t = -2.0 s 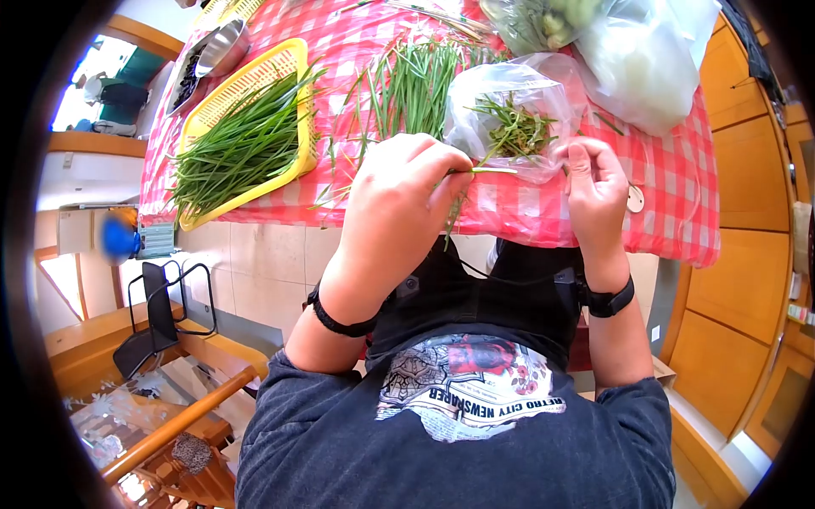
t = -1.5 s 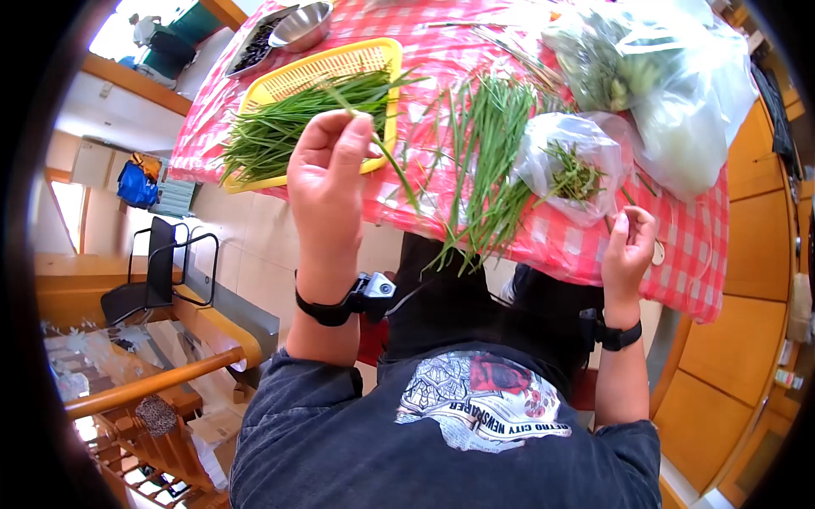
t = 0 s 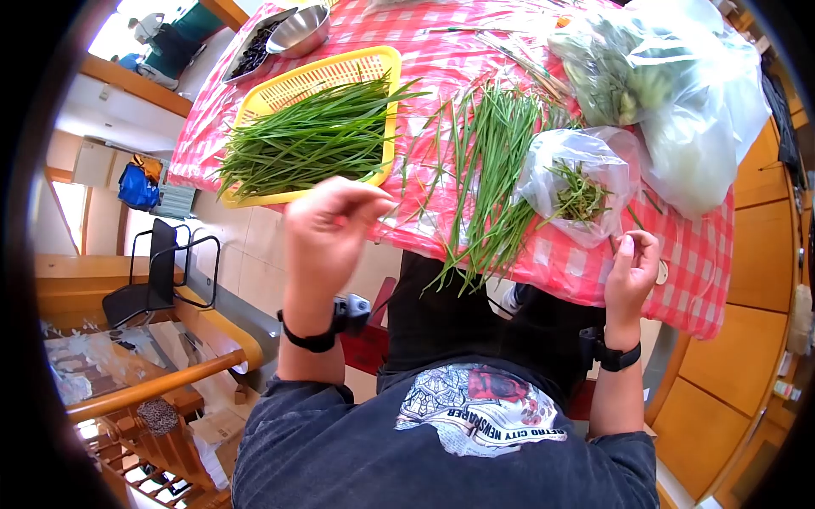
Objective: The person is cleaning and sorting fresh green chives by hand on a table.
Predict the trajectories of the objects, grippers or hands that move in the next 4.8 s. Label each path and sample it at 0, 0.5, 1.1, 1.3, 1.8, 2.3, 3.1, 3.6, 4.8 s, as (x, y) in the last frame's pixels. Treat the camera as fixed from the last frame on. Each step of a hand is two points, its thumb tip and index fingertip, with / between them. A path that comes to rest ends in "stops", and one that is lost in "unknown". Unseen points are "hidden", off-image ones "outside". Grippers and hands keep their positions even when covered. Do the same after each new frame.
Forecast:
green chive stalk with forked leaves: hidden hidden hidden hidden hidden (514, 148) (596, 202) (579, 194) (533, 145)
left hand: (386, 198)/(382, 196) (495, 166)/(471, 122) (500, 124)/(457, 109) (495, 127)/(457, 113) (492, 136)/(454, 107) (517, 134)/(520, 122) (584, 220)/(601, 212) (594, 218)/(577, 210) (553, 149)/(534, 164)
right hand: (627, 236)/(628, 231) (627, 236)/(627, 232) (626, 234)/(626, 233) (627, 234)/(627, 233) (629, 235)/(628, 234) (627, 234)/(626, 235) (603, 228)/(611, 207) (607, 224)/(617, 215) (604, 203)/(606, 198)

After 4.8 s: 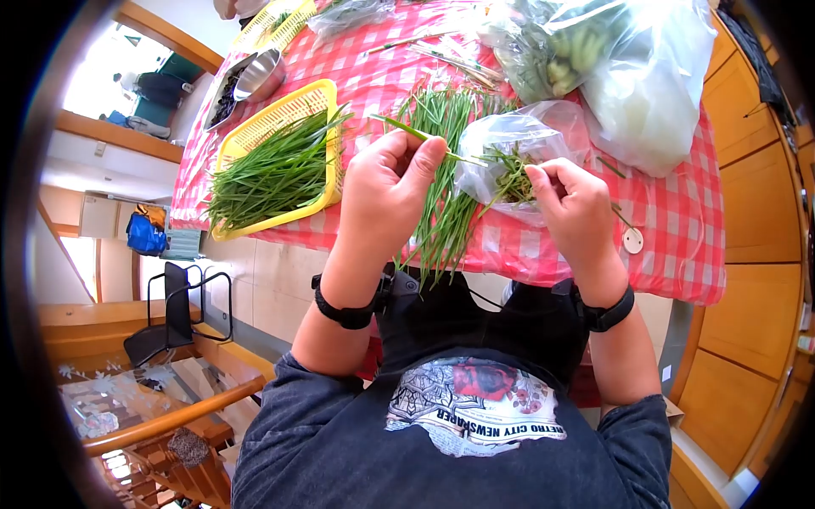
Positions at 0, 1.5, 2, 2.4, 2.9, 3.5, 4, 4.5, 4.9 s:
green chive stalk with forked leaves: (425, 139) (461, 159) (428, 139) (459, 158) (460, 166) (447, 163) (451, 167) (456, 173) (456, 174)
left hand: (441, 138)/(435, 155) (477, 167)/(467, 166) (447, 143)/(438, 149) (476, 163)/(468, 168) (485, 177)/(476, 184) (459, 161)/(453, 175) (475, 173)/(462, 183) (470, 177)/(454, 185) (469, 182)/(457, 185)
right hand: (535, 177)/(539, 172) (507, 181)/(502, 194) (536, 186)/(538, 189) (504, 187)/(510, 156) (491, 191)/(492, 171) (523, 171)/(528, 175) (490, 199)/(497, 188) (503, 201)/(502, 195) (537, 185)/(536, 193)

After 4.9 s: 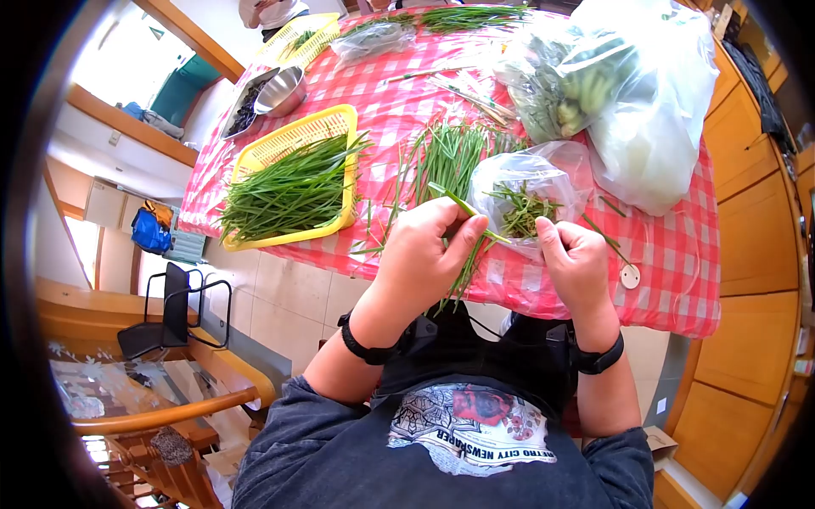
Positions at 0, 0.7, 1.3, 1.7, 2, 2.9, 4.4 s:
green chive stalk with forked leaves: (469, 210) (475, 206) (481, 205) (494, 205) (479, 215) (454, 208) (456, 217)
left hand: (480, 218)/(469, 220) (490, 212)/(474, 217) (491, 209)/(481, 217) (494, 223)/(489, 215) (499, 256)/(494, 254) (473, 214)/(481, 214) (484, 234)/(481, 237)
right hand: (542, 223)/(540, 230) (530, 240)/(528, 233) (517, 242)/(518, 235) (521, 239)/(522, 234) (524, 236)/(517, 235) (524, 248)/(525, 263) (498, 250)/(491, 253)

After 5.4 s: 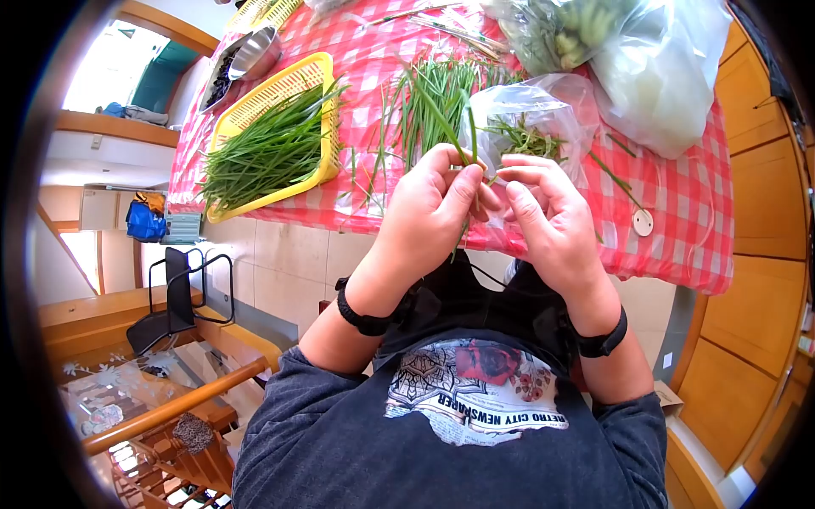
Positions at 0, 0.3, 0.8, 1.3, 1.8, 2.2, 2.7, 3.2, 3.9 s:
green chive stalk with forked leaves: (458, 144) (445, 139) (230, 130) hidden hidden hidden hidden hidden hidden
thin green chive stalk: hidden hidden (352, 145) (352, 145) (352, 145) (381, 126) (387, 138) (388, 160) (389, 186)
left hand: (477, 162)/(481, 168) (429, 155)/(437, 144) (192, 140)/(197, 130) (236, 140)/(238, 140) (402, 168)/(386, 143) (389, 161)/(375, 138) (366, 138)/(371, 116) (412, 158)/(395, 122) (388, 217)/(373, 231)
right hand: (517, 180)/(507, 169) (538, 184)/(533, 172) (572, 180)/(569, 178) (569, 179)/(568, 187) stops

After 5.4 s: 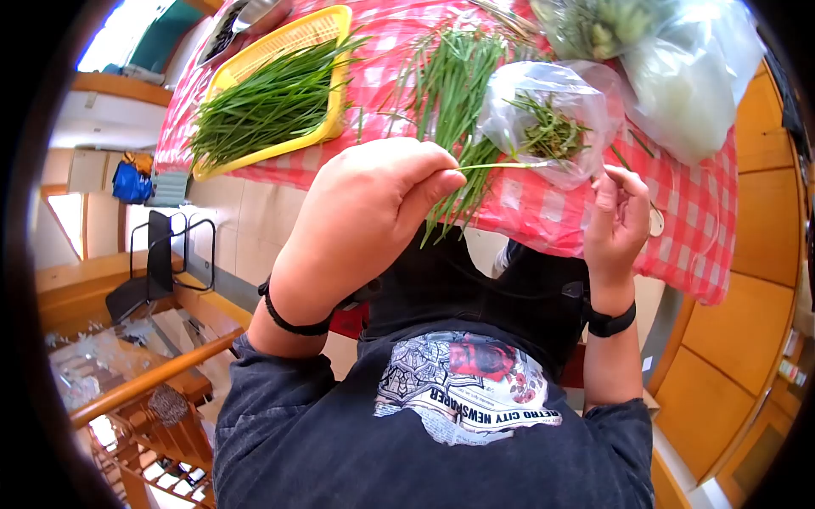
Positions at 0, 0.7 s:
thin green chive stalk: (474, 167) (522, 165)
left hand: (451, 174)/(441, 167) (514, 185)/(513, 170)
right hand: (604, 175)/(606, 168) (531, 179)/(535, 168)

